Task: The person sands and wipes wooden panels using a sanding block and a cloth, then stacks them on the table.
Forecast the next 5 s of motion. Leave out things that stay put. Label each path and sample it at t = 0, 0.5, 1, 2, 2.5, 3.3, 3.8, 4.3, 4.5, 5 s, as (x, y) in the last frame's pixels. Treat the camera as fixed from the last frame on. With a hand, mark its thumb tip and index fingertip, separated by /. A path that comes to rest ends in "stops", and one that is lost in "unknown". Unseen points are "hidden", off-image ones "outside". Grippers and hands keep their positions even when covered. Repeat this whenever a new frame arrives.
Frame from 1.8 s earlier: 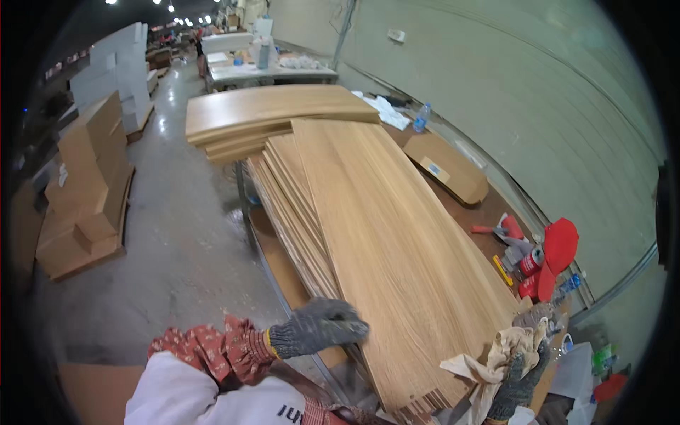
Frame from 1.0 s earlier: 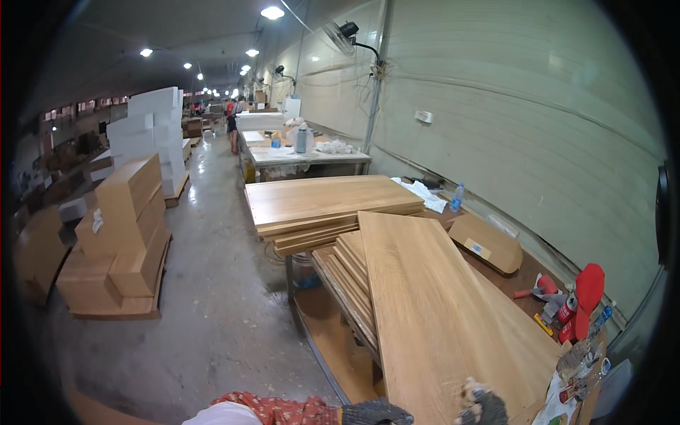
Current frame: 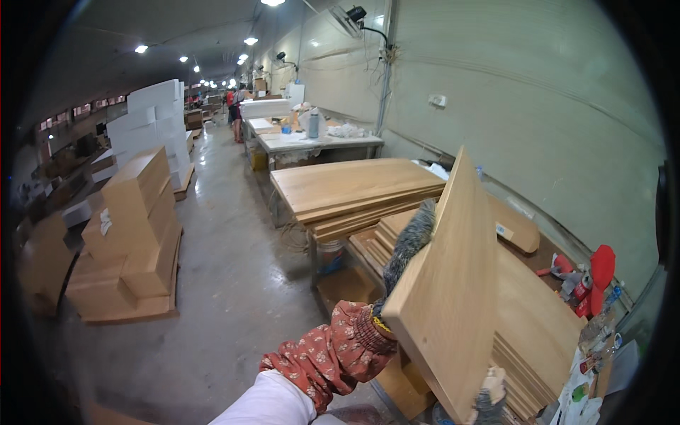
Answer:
grooved wooden panel: (452, 287) (490, 254) (484, 320) (451, 311) (459, 301) (449, 307) (452, 308) (475, 334) (478, 340) (482, 332)
beige wiping cloth: (492, 385) (452, 369) (458, 375) (471, 387) (468, 308) (562, 311) (568, 321) (574, 373) (578, 395) (600, 369)
left hand: (447, 280)/(442, 239) (505, 273)/(500, 169) (440, 398)/(495, 387) (366, 331)/(362, 324) (353, 311)/(353, 303) (349, 312)/(329, 299) (333, 283)/(322, 270) (371, 236)/(363, 230) (392, 230)/(388, 227) (386, 236)/(387, 227)
right hand: (478, 381)/(486, 366) (433, 366)/(437, 354) (557, 352)/(557, 331) (474, 379)/(487, 364) (459, 322)/(471, 303) (560, 305)/(563, 294) (567, 313)/(574, 304) (573, 371)/(586, 365) (581, 396)/(590, 399) (590, 377)/(601, 377)

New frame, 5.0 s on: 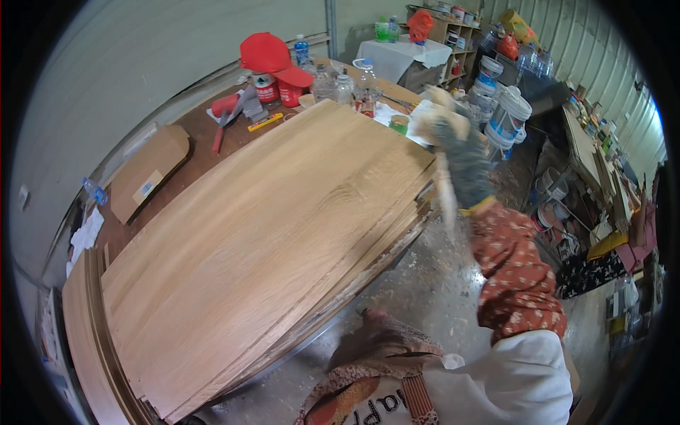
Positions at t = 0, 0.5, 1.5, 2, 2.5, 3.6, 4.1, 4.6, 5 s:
beige wiping cloth: (441, 127) (240, 205) (240, 205) (240, 205) (240, 205) (240, 205) (230, 213) (397, 130) (285, 126)
gray sanding block: hidden (432, 167) (437, 160) (389, 130) (326, 96) (444, 154) (412, 153) stops
left hand: (161, 413)/(149, 407) (152, 400)/(137, 395) (354, 153)/(352, 136) (360, 154)/(353, 139) (364, 161)/(355, 143) (257, 199)/(241, 174) (227, 236)/(209, 221) (398, 158)/(388, 137) (273, 143)/(260, 130)
right hand: (439, 145)/(440, 122) (428, 162)/(429, 150) (454, 184)/(454, 153) (405, 137)/(391, 121) (338, 97)/(325, 95) (452, 167)/(445, 151) (437, 157)/(435, 145) (435, 174)/(431, 154) (369, 117)/(364, 108)

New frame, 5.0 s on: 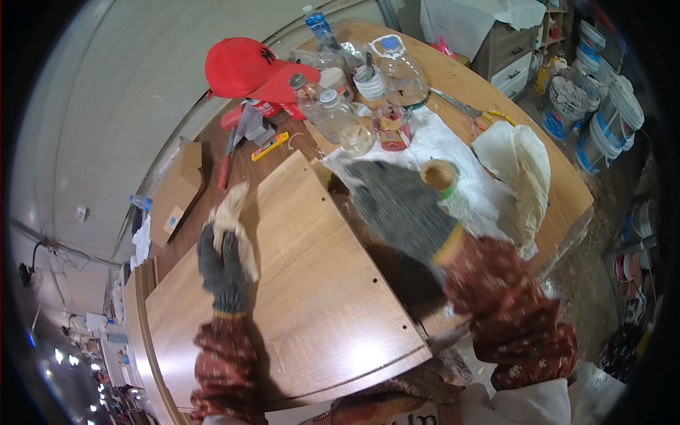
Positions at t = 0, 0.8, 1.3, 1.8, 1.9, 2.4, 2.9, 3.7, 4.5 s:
beige wiping cloth: (234, 223) (222, 235) (220, 241) (219, 240) (221, 240) (222, 254) (242, 265) (264, 248) (258, 248)
tan sanding sponge: (320, 172) hidden hidden hidden (296, 149) (240, 179) (239, 267) (298, 148) (328, 223)
left hand: (229, 241)/(213, 224) (237, 252)/(222, 237) (242, 255)/(227, 244) (245, 252)/(228, 240) (247, 251)/(231, 240) (233, 251)/(207, 232) (287, 275)/(256, 241) (279, 258)/(254, 234) (266, 258)/(243, 237)
right hand: (354, 199)/(350, 178) (325, 156)/(329, 150) (322, 173)/(319, 165) (319, 159)/(319, 155) (309, 136)/(311, 135) (281, 163)/(253, 155) (275, 278)/(259, 215) (301, 150)/(300, 120) (329, 237)/(327, 203)

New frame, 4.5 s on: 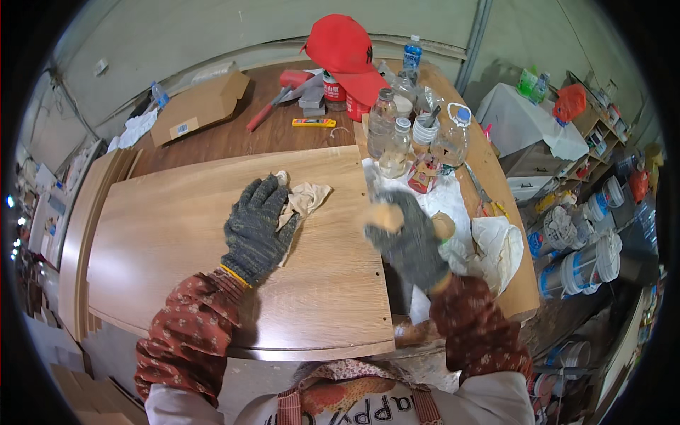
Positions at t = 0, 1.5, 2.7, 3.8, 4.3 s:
beige wiping cloth: (300, 202) (318, 247) (155, 371) (120, 311) (345, 308)
tan sanding sponge: (382, 218) (424, 345) (116, 325) (342, 424) outside
left hand: (292, 214)/(284, 183) (300, 258)/(298, 228) (154, 378)/(156, 375) (122, 324)/(109, 307) (365, 340)/(371, 325)
right hand: (370, 229)/(381, 201) (412, 350)/(442, 336) (121, 327)/(106, 313) (333, 419)/(358, 423) outside

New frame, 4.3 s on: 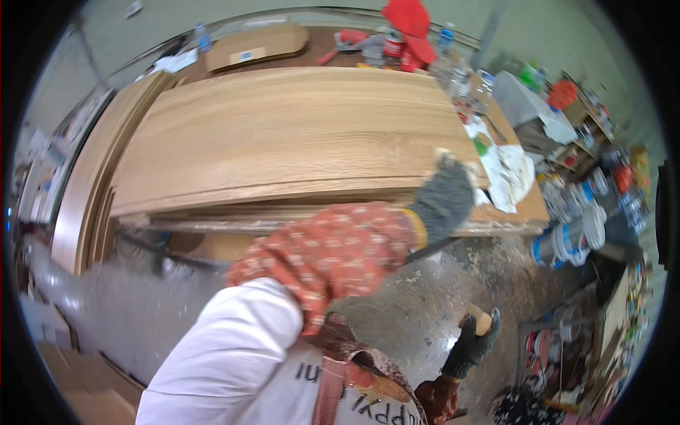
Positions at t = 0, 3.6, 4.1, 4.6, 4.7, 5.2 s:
grooved wooden panel: (292, 133) (292, 133) (292, 133) (292, 133) (292, 133) (300, 188)
beige wiping cloth: (446, 161) (213, 189) (109, 165) (144, 242) (146, 244) (146, 259)
tan sanding sponge: (477, 320) (368, 115) (374, 107) (253, 56) (240, 62) (237, 126)
left hand: (459, 190)/(466, 172) (210, 196)/(204, 175) (108, 169)/(97, 164) (138, 252)/(136, 241) (139, 253)/(136, 242) (138, 243)/(141, 238)
right hand: (471, 319)/(495, 313) (373, 110)/(384, 101) (381, 99)/(381, 92) (259, 65)/(256, 56) (245, 73)/(240, 61) (231, 134)/(256, 115)

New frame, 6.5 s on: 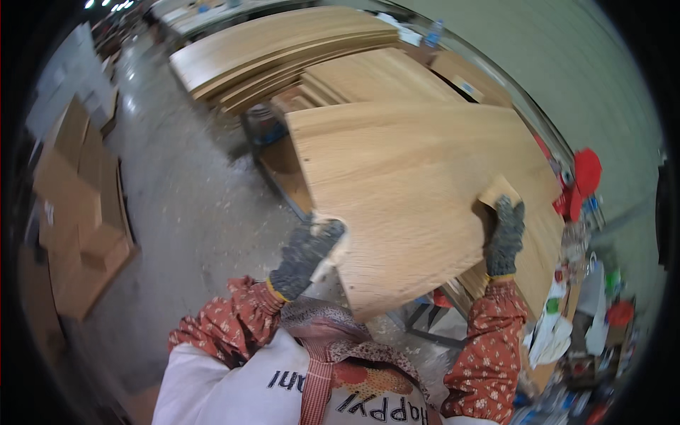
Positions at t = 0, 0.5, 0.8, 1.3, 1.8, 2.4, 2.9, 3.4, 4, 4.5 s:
beige wiping cloth: (331, 242) (324, 217) (296, 128) (265, 235) (233, 234) (263, 232) (261, 110) (345, 237) (382, 281) (304, 145)
tan sanding sponge: (498, 194) (478, 205) (465, 220) (308, 145) (352, 268) (303, 122) (407, 332) (464, 193) (463, 191) (473, 193)
left hand: (326, 244)/(329, 235) (314, 189)/(337, 196) (301, 122)/(300, 114) (257, 226)/(262, 217) (224, 234)/(229, 223) (260, 240)/(268, 229) (250, 127)/(257, 118) (326, 237)/(350, 223) (358, 323)/(379, 314) (306, 147)/(308, 144)
right hand: (490, 214)/(502, 195) (482, 210)/(484, 202) (469, 227)/(477, 216) (303, 154)/(318, 123) (345, 283)/(366, 252) (301, 142)/(319, 124) (396, 342)/(428, 321) (464, 192)/(472, 185) (465, 191)/(468, 185) (476, 196)/(478, 186)

